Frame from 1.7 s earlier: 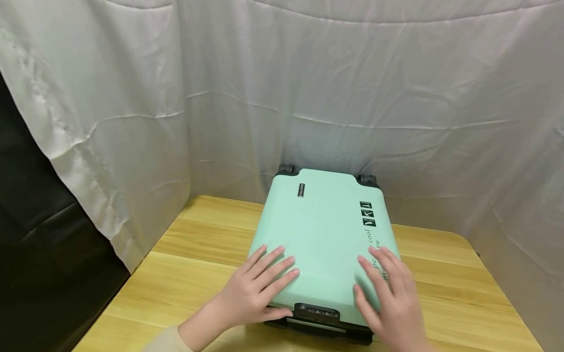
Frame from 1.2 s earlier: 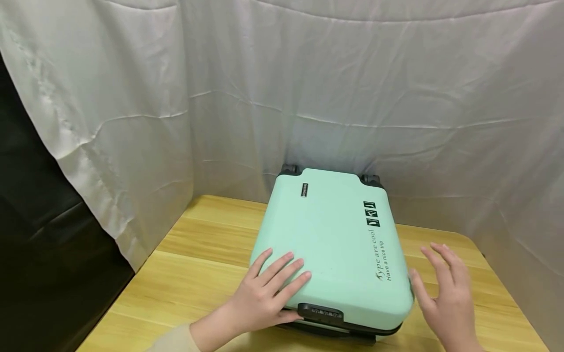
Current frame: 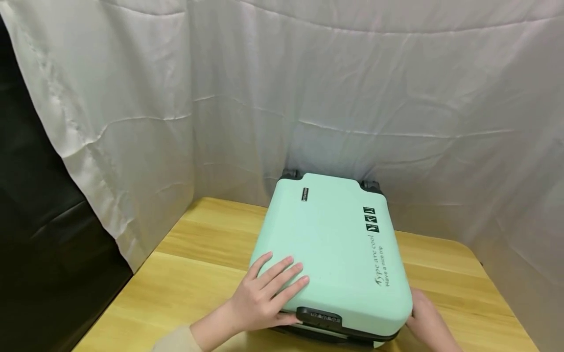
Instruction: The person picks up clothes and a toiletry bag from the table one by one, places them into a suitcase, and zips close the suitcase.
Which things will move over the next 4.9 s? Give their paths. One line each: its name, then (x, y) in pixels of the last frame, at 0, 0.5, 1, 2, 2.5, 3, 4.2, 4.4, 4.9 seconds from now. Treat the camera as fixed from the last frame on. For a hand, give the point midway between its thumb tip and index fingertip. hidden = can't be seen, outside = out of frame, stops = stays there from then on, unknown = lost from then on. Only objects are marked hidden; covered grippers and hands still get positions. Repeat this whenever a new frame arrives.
right hand: (394, 299) (398, 298) (399, 297) (401, 326) (400, 346) outside (383, 350) (378, 349) unknown

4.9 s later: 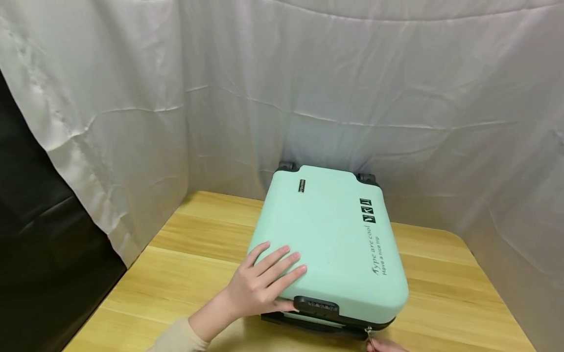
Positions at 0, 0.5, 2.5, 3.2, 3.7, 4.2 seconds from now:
left hand: (305, 288) (305, 287) (290, 343) (313, 333) stops

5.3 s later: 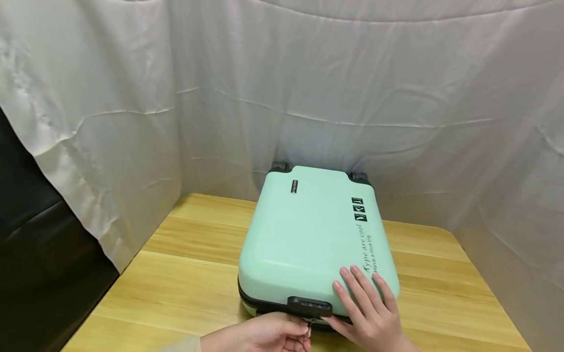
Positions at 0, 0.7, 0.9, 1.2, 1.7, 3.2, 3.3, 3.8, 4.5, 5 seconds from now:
left hand: (310, 333) (276, 324) (261, 322) (244, 314) (249, 313) (226, 285) (227, 281) (227, 278) (242, 263) (251, 218)
right hand: (331, 301) (333, 300) (334, 299) (333, 301) (308, 297) (310, 295) (309, 296) (309, 297) (323, 305) (365, 300)

